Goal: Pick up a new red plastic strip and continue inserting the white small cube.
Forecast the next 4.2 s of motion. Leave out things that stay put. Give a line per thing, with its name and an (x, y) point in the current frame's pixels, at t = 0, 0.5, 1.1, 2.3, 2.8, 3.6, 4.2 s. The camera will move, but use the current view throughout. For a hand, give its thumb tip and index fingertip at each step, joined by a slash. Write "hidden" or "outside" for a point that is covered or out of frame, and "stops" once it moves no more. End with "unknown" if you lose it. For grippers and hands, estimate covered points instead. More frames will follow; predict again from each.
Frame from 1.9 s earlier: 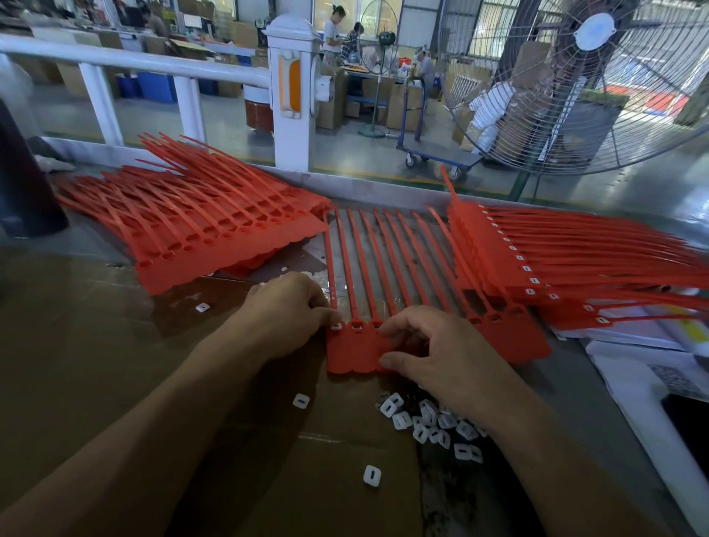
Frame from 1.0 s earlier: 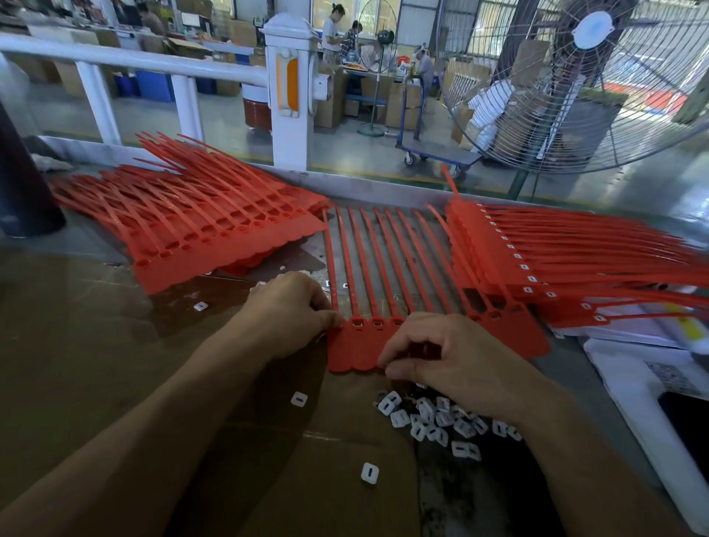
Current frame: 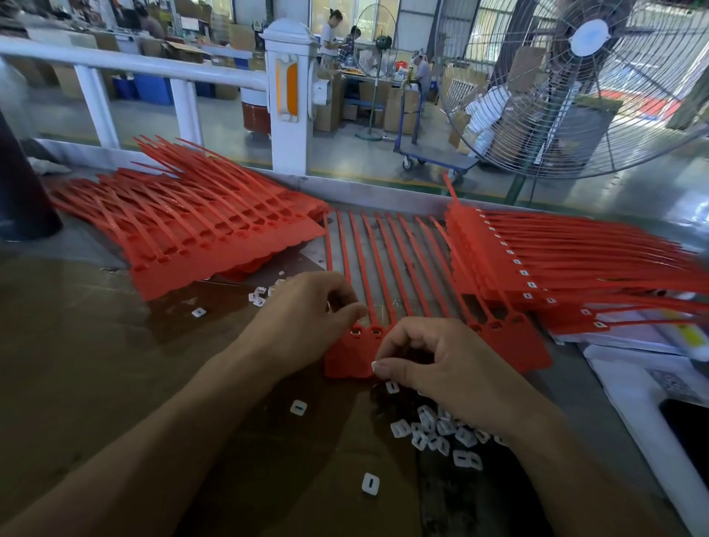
small white slotted cube: (376, 367) (397, 322) (397, 309) (358, 327) (359, 329) (358, 332) hidden
left hand: (368, 304)/(358, 312) (392, 327)/(403, 312) (396, 317)/(397, 300) (361, 318)/(358, 310) (362, 322)/(362, 313) (366, 311)/(349, 311) (368, 311)/(351, 312)
right hand: (375, 365)/(378, 364) (401, 312)/(394, 325) (404, 305)/(393, 319) (400, 311)/(393, 332) (397, 317)/(393, 339) (392, 322)/(390, 343) (387, 324)/(387, 343)

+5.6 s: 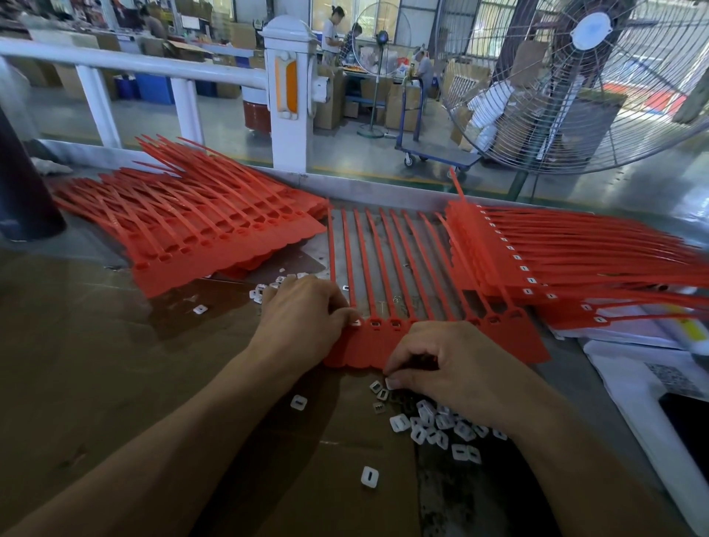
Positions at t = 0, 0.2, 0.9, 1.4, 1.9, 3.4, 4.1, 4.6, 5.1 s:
small white slotted cube: (389, 383) (389, 385) (400, 319) (396, 313) (397, 314) (378, 326) stops
left hand: (362, 304)/(347, 307) (360, 306)/(346, 311) (384, 313)/(386, 316) (396, 306)/(390, 320) (377, 293)/(382, 306) (361, 315)/(359, 308) (360, 314)/(359, 309) (360, 316)/(362, 311) (356, 312)/(366, 311)
right hand: (383, 381)/(382, 373) (385, 383)/(383, 376) (401, 313)/(396, 307) (393, 317)/(388, 301) (395, 316)/(390, 298) (388, 324)/(374, 307) (383, 328)/(363, 315) (394, 335)/(366, 319) (415, 368)/(410, 363)

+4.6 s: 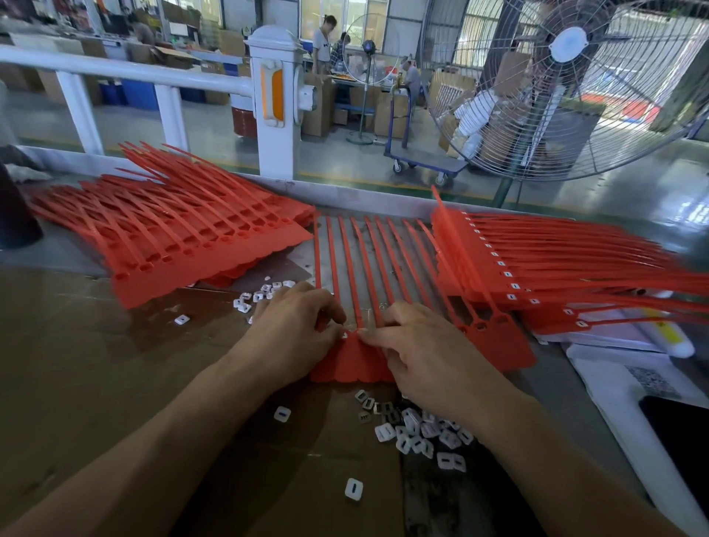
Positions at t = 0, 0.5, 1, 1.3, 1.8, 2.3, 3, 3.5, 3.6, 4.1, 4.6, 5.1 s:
small white slotted cube: hidden (409, 416) (409, 416) (408, 418) (405, 421) (400, 385) (387, 322) (388, 316) (389, 313) (400, 308) (384, 330) (383, 334)
left hand: (346, 323)/(347, 318) (342, 319)/(352, 317) (342, 322)/(352, 321) (342, 323)/(351, 320) (344, 323)/(351, 320) (343, 318)/(350, 317) (381, 323)/(382, 332) (382, 315)/(384, 325) (383, 313)/(386, 323) (362, 323)/(362, 315) (366, 340)/(358, 321) (366, 340)/(358, 319)
right hand: (379, 342)/(352, 326) (400, 375)/(396, 370) (409, 419)/(407, 400) (403, 432)/(403, 407) (401, 422)/(405, 409) (398, 379)/(403, 378) (392, 330)/(383, 310) (390, 327)/(386, 306) (392, 326)/(388, 305) (401, 315)/(395, 297) (382, 325)/(379, 313) (386, 331)/(378, 317)

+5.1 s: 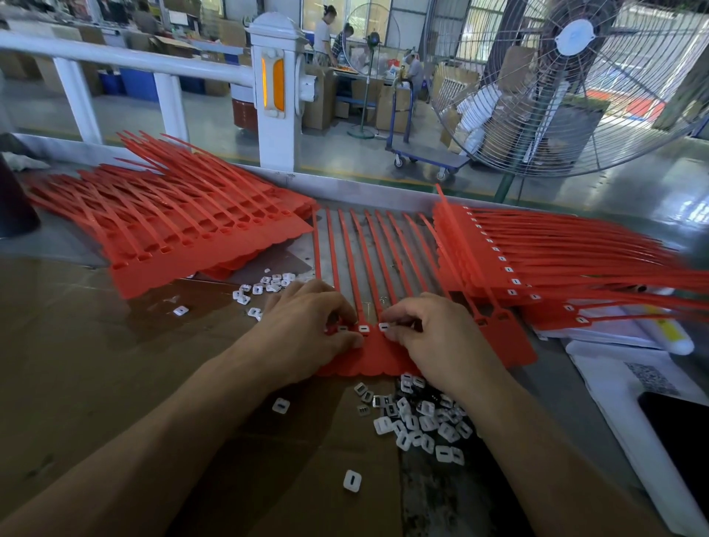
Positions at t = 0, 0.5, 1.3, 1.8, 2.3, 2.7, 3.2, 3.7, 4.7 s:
small white slotted cube: (383, 425) (383, 425) (383, 425) (383, 425) (383, 425) (380, 424) (382, 383) (396, 344) (421, 310)
right hand: (387, 324)/(379, 310) (396, 325)/(377, 316) (398, 323)/(381, 314) (398, 328)/(374, 316) (385, 374)/(379, 368) (376, 432)/(373, 410) (379, 384)/(383, 380) (393, 342)/(382, 334) (417, 311)/(414, 301)

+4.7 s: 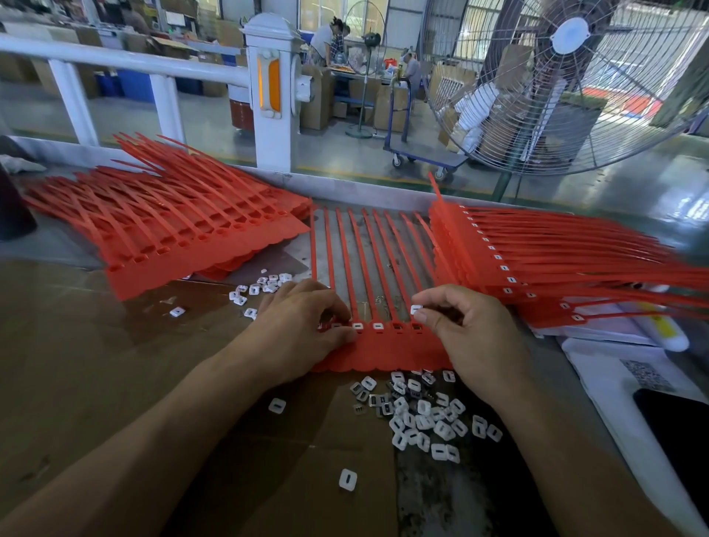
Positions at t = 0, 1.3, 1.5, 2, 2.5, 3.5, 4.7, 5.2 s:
small white slotted cube: (417, 310) (399, 324) stops
right hand: (413, 311)/(409, 301) (398, 319)/(391, 310) (397, 319)/(390, 311) (407, 316)/(397, 300) (411, 325)/(393, 316) (427, 327)/(398, 316) (408, 389)/(410, 379) (411, 388)/(418, 377)

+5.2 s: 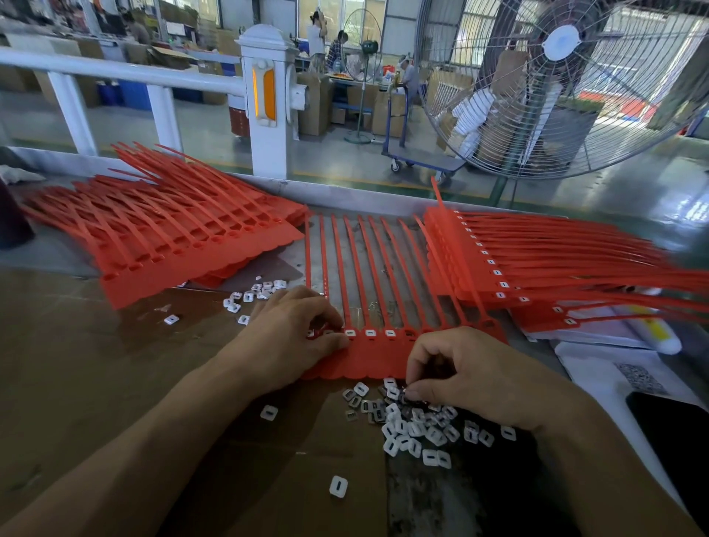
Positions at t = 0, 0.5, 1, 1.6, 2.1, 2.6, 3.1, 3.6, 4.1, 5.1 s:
small white slotted cube: (407, 393) (403, 356) (405, 338) (426, 319) (423, 322) (414, 329) (410, 332) stops
right hand: (401, 394)/(408, 383) (402, 355)/(396, 350) (400, 350)/(396, 330) (425, 322)/(421, 308) (422, 327)/(415, 313) (413, 330)/(403, 322) (409, 330)/(399, 321) (421, 327)/(412, 320) (422, 329)/(407, 325) (426, 327)/(408, 327)

